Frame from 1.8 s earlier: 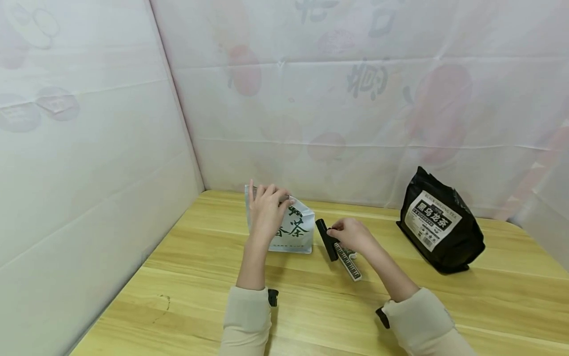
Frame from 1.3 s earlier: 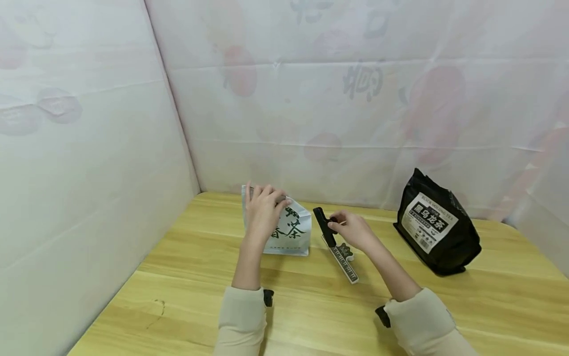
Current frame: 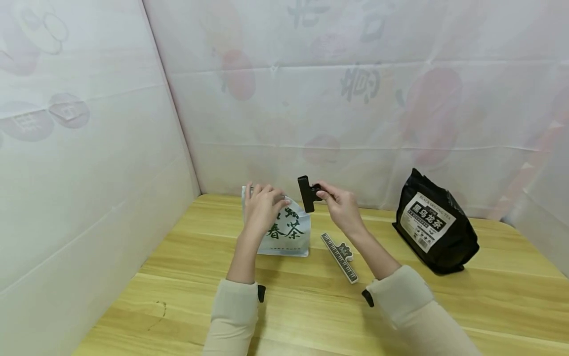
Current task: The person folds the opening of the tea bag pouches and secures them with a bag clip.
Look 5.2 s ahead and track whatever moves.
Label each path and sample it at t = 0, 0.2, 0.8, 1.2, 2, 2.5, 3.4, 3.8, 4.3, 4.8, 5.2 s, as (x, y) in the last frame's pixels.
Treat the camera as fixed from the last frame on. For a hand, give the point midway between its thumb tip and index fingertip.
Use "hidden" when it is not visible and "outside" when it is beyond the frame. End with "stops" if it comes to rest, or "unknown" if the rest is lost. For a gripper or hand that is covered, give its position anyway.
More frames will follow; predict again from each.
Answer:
black bag clip: (309, 194) (309, 192) (307, 193) (304, 199) (303, 198) (303, 199) (297, 199) stops
left hand: (296, 201) (296, 201) (297, 200) (296, 201) (290, 197) (290, 198) (289, 198) (290, 198) (265, 189) (265, 207) (267, 212)
right hand: (326, 187) (327, 186) (325, 187) (321, 193) (318, 196) (319, 195) (313, 197) (313, 196) (307, 198) (308, 206) (305, 221)

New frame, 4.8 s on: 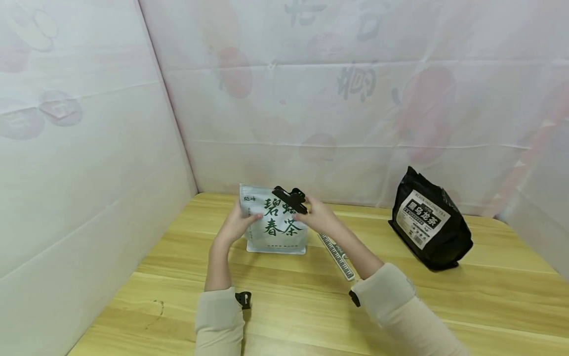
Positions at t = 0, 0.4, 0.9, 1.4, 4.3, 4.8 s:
white tea pouch with green characters: (274, 221) (273, 220) (269, 217) (269, 216) (274, 199) (274, 199)
black bag clip: (291, 199) (290, 198) (285, 195) (289, 184) stops
left hand: (262, 206) (264, 211) (260, 209) (254, 204) (365, 207) (376, 206)
right hand: (305, 205) (303, 219) (298, 217) (314, 210) (454, 230) unknown

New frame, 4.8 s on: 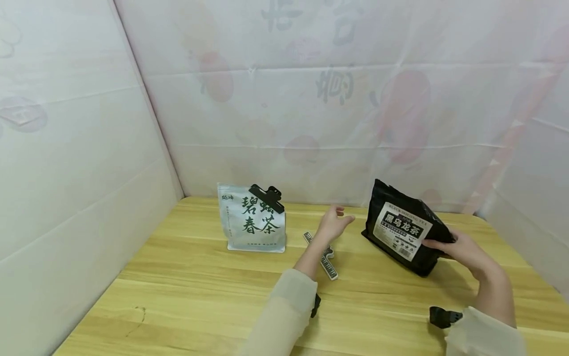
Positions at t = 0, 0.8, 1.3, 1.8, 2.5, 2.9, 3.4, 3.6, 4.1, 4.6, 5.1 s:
black oolong tea pouch: (408, 223) (406, 228) (410, 228) (415, 228) (415, 228) (414, 229) (412, 229) (408, 230) (400, 229) (393, 228) (389, 229)
left hand: (360, 213) (384, 222) (385, 229) (391, 234) (392, 229) (393, 230) (388, 229) (385, 229) (376, 228) (369, 226) (364, 225)

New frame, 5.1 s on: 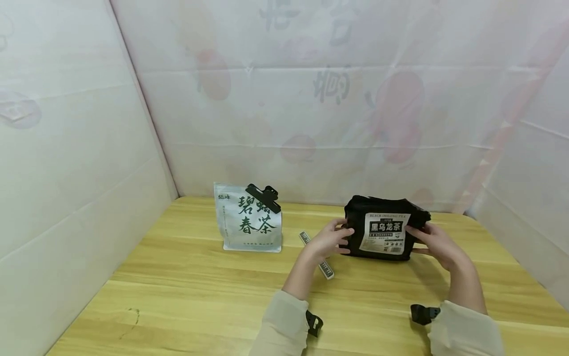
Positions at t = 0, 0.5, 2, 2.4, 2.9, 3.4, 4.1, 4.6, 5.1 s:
black oolong tea pouch: (385, 228) (382, 228) (365, 227) (361, 226) (357, 226) (353, 226) stops
left hand: (360, 225) (357, 224) (343, 219) (340, 218) (335, 218) (332, 218) (329, 217) (329, 217) (328, 209)
right hand: (420, 224) (416, 224) (401, 222) (397, 221) (391, 222) (387, 221) (386, 221) (388, 222) (404, 221)

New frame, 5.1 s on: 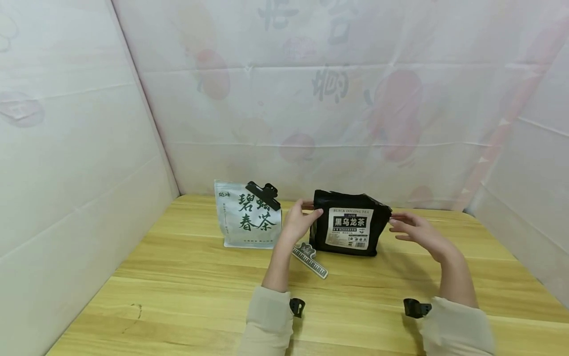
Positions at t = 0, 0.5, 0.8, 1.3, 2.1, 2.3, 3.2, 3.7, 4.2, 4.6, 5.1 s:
left hand: (327, 206) (328, 200) (353, 203) (376, 193) (377, 199) (376, 199) (371, 201) (372, 203) (375, 202) stops
right hand: (402, 218) (403, 203) (393, 201) (391, 203) (387, 204) (385, 205) (380, 209) (380, 209) (388, 213) (388, 213) (393, 217)

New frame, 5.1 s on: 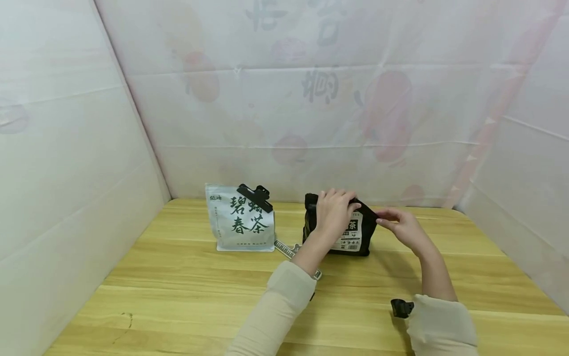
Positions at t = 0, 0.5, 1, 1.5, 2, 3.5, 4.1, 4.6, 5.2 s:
right hand: (385, 216) (384, 217) (383, 217) (370, 207) (368, 208) (367, 210) (368, 209) (372, 211) (372, 212)

